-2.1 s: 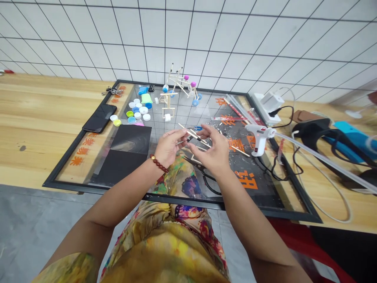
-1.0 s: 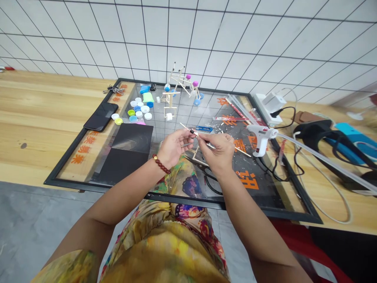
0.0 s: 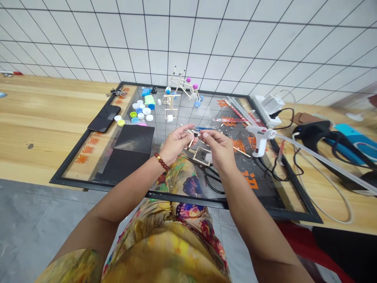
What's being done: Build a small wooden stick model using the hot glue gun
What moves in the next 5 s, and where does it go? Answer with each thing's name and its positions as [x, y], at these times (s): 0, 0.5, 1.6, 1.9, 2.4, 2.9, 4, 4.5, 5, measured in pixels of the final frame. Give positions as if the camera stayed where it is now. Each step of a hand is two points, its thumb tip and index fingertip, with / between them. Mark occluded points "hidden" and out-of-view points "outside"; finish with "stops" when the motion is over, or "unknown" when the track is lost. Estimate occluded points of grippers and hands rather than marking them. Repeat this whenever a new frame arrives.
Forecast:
left hand: [197, 134]/[196, 127] [200, 137]/[197, 134] [197, 133]/[193, 131] [198, 133]/[194, 130] [199, 134]/[195, 132] stops
right hand: [203, 133]/[201, 133] [202, 135]/[203, 134] [206, 132]/[207, 132] [204, 133]/[205, 134] [197, 139]/[201, 131] [199, 138]/[202, 135] [201, 137]/[201, 133] [198, 141]/[202, 128] [203, 138]/[201, 131]

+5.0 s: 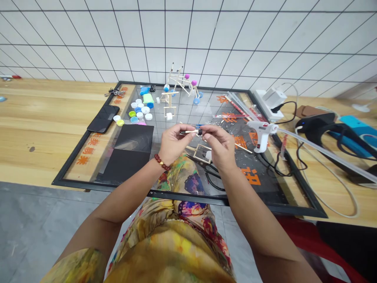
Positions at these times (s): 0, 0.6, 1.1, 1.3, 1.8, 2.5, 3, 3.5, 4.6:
left hand: [199, 134]/[194, 131] [199, 133]/[195, 131] [202, 137]/[196, 132] [202, 140]/[197, 129] [202, 138]/[200, 135] [203, 138]/[198, 136] [200, 138]/[196, 136] [197, 138]/[200, 136] [200, 137]/[199, 136]
right hand: [203, 135]/[201, 128] [200, 134]/[198, 132] [201, 135]/[200, 138] [201, 134]/[200, 137] [201, 136]/[201, 138] [200, 136]/[199, 142] [198, 135]/[197, 141] [200, 134]/[199, 138] [198, 135]/[199, 131]

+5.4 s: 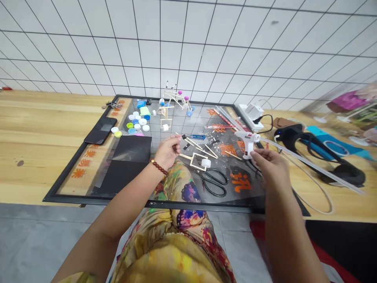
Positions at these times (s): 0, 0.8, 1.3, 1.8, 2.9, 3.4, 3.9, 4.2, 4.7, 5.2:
white hot glue gun: [248, 139] [238, 142] [230, 144] [223, 148] [221, 149] [221, 149] [221, 150] [221, 150] [239, 138] [245, 139]
short wooden stick: [179, 139] [186, 137] [182, 139] [187, 145] [189, 145] [189, 146] [188, 145] [189, 145] [186, 144] [189, 143]
small black paper piece: [184, 137] [192, 136] [187, 137] [191, 144] [193, 144] [193, 144] [193, 144] [193, 143] [190, 143] [193, 141]
left hand: [183, 139]/[181, 137] [187, 138]/[184, 136] [184, 135]/[178, 141] [189, 140]/[183, 145] stops

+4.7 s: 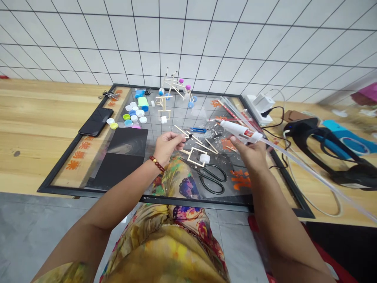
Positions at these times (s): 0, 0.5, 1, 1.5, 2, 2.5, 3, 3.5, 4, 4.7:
white hot glue gun: [242, 132] [249, 134] stops
short wooden stick: [183, 138] [186, 137] [186, 135] [188, 137] [191, 142] stops
small black paper piece: [187, 137] [191, 135] [192, 134] [193, 136] [194, 141] stops
right hand: [229, 137]/[231, 135] [239, 138]/[243, 136] [242, 151]/[254, 149] [232, 147]/[234, 149] [204, 141]/[203, 141] [204, 144]/[202, 143] [203, 144]/[201, 144] [203, 145]/[201, 145] [205, 145]/[203, 145] [206, 144]/[203, 144]

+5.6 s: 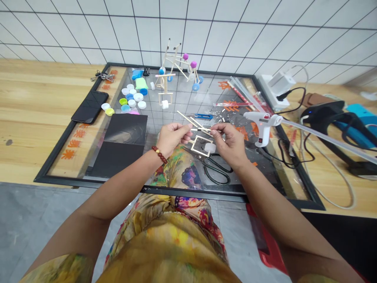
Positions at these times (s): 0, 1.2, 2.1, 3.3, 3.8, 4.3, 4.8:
left hand: [195, 124]/[189, 132] [194, 124]/[189, 132] [194, 123]/[189, 132] [200, 130]/[194, 128] [198, 129]/[193, 127] [198, 131]/[194, 129] [199, 133]/[194, 129]
right hand: [212, 131]/[210, 130] [213, 132]/[210, 131] [212, 135]/[209, 136] [227, 131]/[225, 129] [226, 128]/[223, 129] [217, 132]/[214, 133] [215, 133]/[212, 135]

